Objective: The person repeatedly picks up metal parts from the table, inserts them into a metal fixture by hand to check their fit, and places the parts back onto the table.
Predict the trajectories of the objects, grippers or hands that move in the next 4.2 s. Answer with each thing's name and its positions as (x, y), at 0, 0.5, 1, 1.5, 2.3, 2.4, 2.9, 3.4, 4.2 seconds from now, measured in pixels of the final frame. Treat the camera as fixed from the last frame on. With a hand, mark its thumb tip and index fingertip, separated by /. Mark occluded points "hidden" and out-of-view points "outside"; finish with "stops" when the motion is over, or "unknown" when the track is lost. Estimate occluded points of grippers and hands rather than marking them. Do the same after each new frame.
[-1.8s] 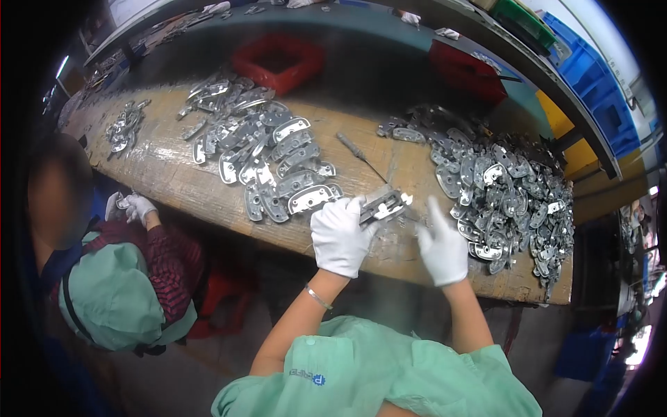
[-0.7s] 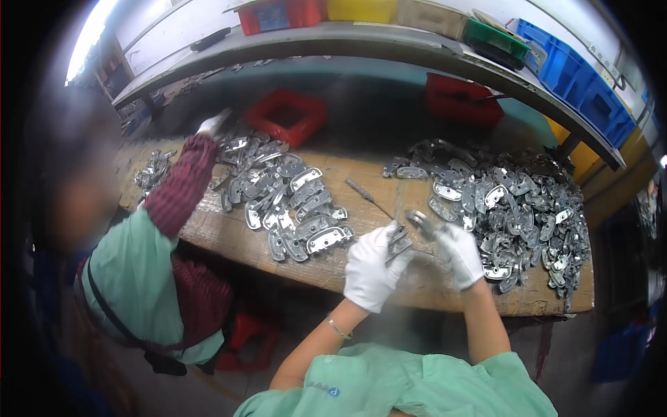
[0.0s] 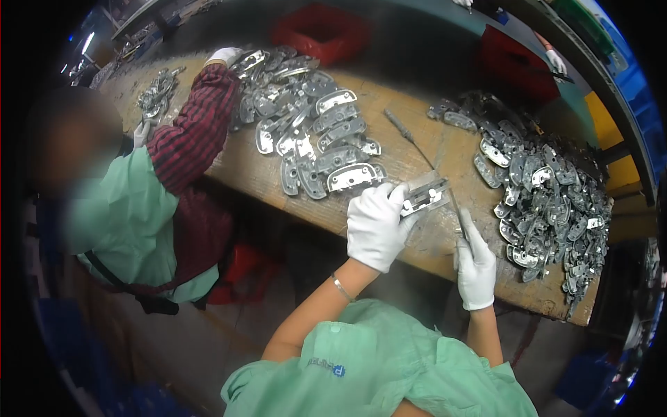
flat metal hand file: (457, 212) (417, 211) (424, 205) (449, 197) (413, 205) (411, 195) (450, 186) (491, 169) (473, 197)
curved metal plate: (420, 198) (418, 199) (417, 199) (419, 197) (418, 197) (417, 198) (417, 200) (342, 158) hidden
curved metal plate: (487, 172) (487, 172) (487, 172) (487, 172) (487, 172) (487, 172) (487, 172) (485, 170) (462, 214)
left hand: (414, 222)/(401, 189) (409, 213)/(396, 196) (409, 217)/(395, 198) (417, 213)/(398, 190) (412, 212)/(397, 195) (411, 212)/(396, 201) (415, 214)/(405, 195) (358, 160)/(330, 131) (425, 223)/(412, 212)
right hand: (459, 242)/(466, 211) (431, 250)/(420, 217) (435, 240)/(422, 205) (457, 229)/(452, 195) (432, 241)/(418, 208) (427, 231)/(415, 198) (460, 220)/(456, 186) (488, 185)/(497, 160) (461, 221)/(455, 209)

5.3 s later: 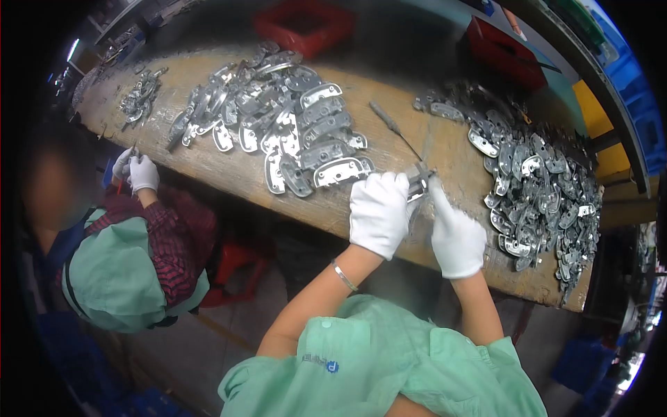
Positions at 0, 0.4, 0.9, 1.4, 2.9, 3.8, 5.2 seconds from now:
flat metal hand file: (427, 177) (443, 194) (436, 179) (409, 201) (406, 188) (474, 179) (457, 224)
curved metal plate: (411, 189) (414, 188) (415, 185) (413, 190) (408, 189) (332, 161) (343, 173)
curved metal plate: hidden hidden hidden hidden hidden (493, 182) (453, 225)
left hand: (414, 200)/(401, 186) (414, 196)/(399, 182) (413, 200)/(397, 176) (401, 207)/(385, 195) (402, 203)/(385, 189) (338, 152)/(330, 148) (438, 238)/(449, 215)
right hand: (441, 215)/(432, 178) (453, 221)/(446, 188) (448, 210)/(442, 176) (425, 234)/(411, 201) (422, 223)/(413, 188) (476, 194)/(474, 196) (451, 232)/(452, 211)

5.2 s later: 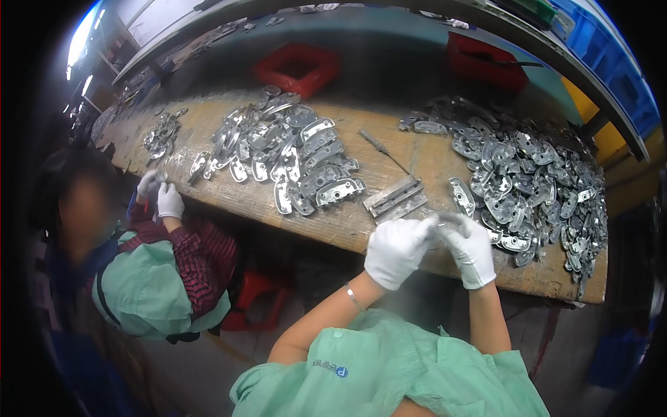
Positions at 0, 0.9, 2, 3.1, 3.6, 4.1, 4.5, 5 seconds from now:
flat metal hand file: (443, 224) (419, 194) (421, 195) (400, 216) (395, 203) (394, 203) (404, 204) (396, 203)
curved metal plate: (439, 225) (400, 198) stops
left hand: (427, 239)/(432, 216) (395, 213)/(389, 185) (401, 211)/(388, 193) (391, 217)/(378, 202) stops
right hand: (437, 232)/(439, 214) (433, 224)/(423, 193) (435, 219)/(421, 192) (417, 237)/(400, 210) (416, 232)/(397, 206) (416, 236)/(397, 208) (419, 228)/(401, 203) (414, 228)/(396, 200)

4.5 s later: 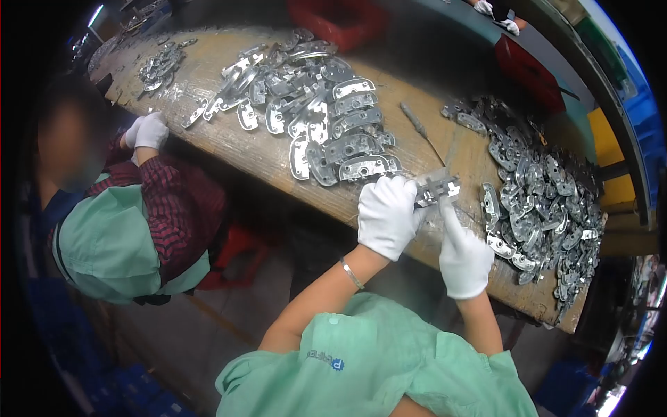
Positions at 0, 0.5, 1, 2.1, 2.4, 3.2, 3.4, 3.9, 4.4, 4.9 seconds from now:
flat metal hand file: (442, 200) (431, 195) (431, 201) (485, 205) (494, 202) (492, 205) (499, 208) (494, 212) (495, 217) (468, 181)
curved metal plate: (435, 191) (436, 191) (435, 193) (434, 193) (435, 193) (437, 193) (415, 189) (381, 132) hidden hidden
curved metal plate: (489, 205) (489, 205) (489, 205) (489, 205) (490, 201) (489, 203) (489, 209) (485, 216) (462, 204) (434, 191)
left hand: (422, 204)/(412, 186) (423, 207)/(412, 191) (422, 206)/(411, 194) (423, 212)/(413, 186) (424, 212)/(422, 183) (433, 213)/(429, 197) (424, 189)/(415, 180) (420, 175)/(382, 125) (438, 219)/(444, 170) (427, 207)/(419, 176)
right hand: (449, 229)/(440, 199) (443, 226)/(434, 194) (443, 234)/(432, 203) (479, 219)/(486, 187) (486, 216)/(498, 206) (482, 219)/(491, 220) (492, 220)/(496, 216) (491, 225)/(496, 218) (497, 221)/(491, 219) (460, 203)/(469, 184)

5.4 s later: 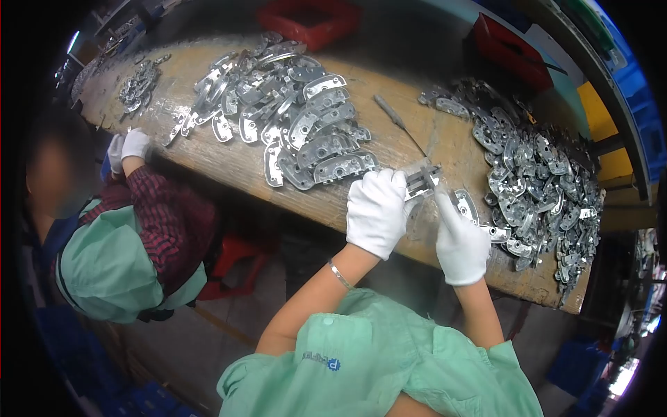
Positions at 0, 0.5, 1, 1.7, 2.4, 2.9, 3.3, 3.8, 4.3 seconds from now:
flat metal hand file: (434, 186) (442, 190) (431, 176) (411, 197) (408, 182) (412, 198) (408, 178) (474, 200) (474, 202)
left hand: (414, 197)/(400, 180) (413, 196)/(399, 181) (412, 200)/(400, 185) (401, 201)/(387, 183) (403, 203)/(391, 185) (403, 201)/(389, 183) (406, 201)/(391, 183) (408, 208)/(401, 185) (411, 213)/(401, 196)
right hand: (446, 216)/(437, 185) (451, 218)/(441, 189) (447, 212)/(436, 180) (427, 231)/(415, 200) (427, 222)/(415, 191) (430, 229)/(416, 200) (428, 214)/(416, 183) (470, 222)/(475, 216) (476, 225)/(485, 196)

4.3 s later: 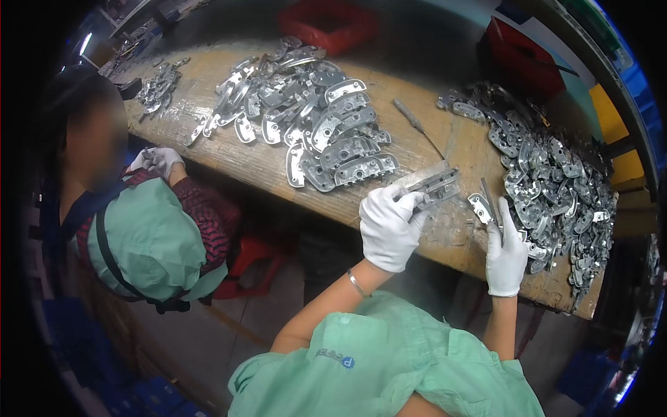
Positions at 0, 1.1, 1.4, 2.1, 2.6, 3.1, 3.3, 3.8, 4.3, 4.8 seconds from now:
flat metal hand file: (490, 203) (425, 201) (433, 181) (482, 214) (491, 197) (460, 200) (476, 186) (450, 184) (450, 176) (459, 192)
curved metal plate: (432, 187) (436, 192) (434, 190) (434, 188) (368, 150) (365, 170) stops
curved metal plate: (482, 211) (482, 211) (482, 211) (482, 211) (481, 212) (431, 187) stops
left hand: (429, 214)/(420, 197) (418, 205)/(404, 188) (426, 210)/(407, 186) (425, 204)/(409, 180) (380, 157)/(373, 141) (437, 207)/(426, 187) (431, 200)/(418, 173) (431, 198)/(418, 179) stops
right hand: (492, 226)/(501, 198) (443, 238)/(430, 201) (449, 214)/(440, 181) (478, 239)/(481, 204) (489, 219)/(491, 217) (442, 192)/(440, 184) (476, 214)/(479, 184) (465, 216)/(456, 184) (466, 217)/(458, 184) (467, 221)/(461, 186)

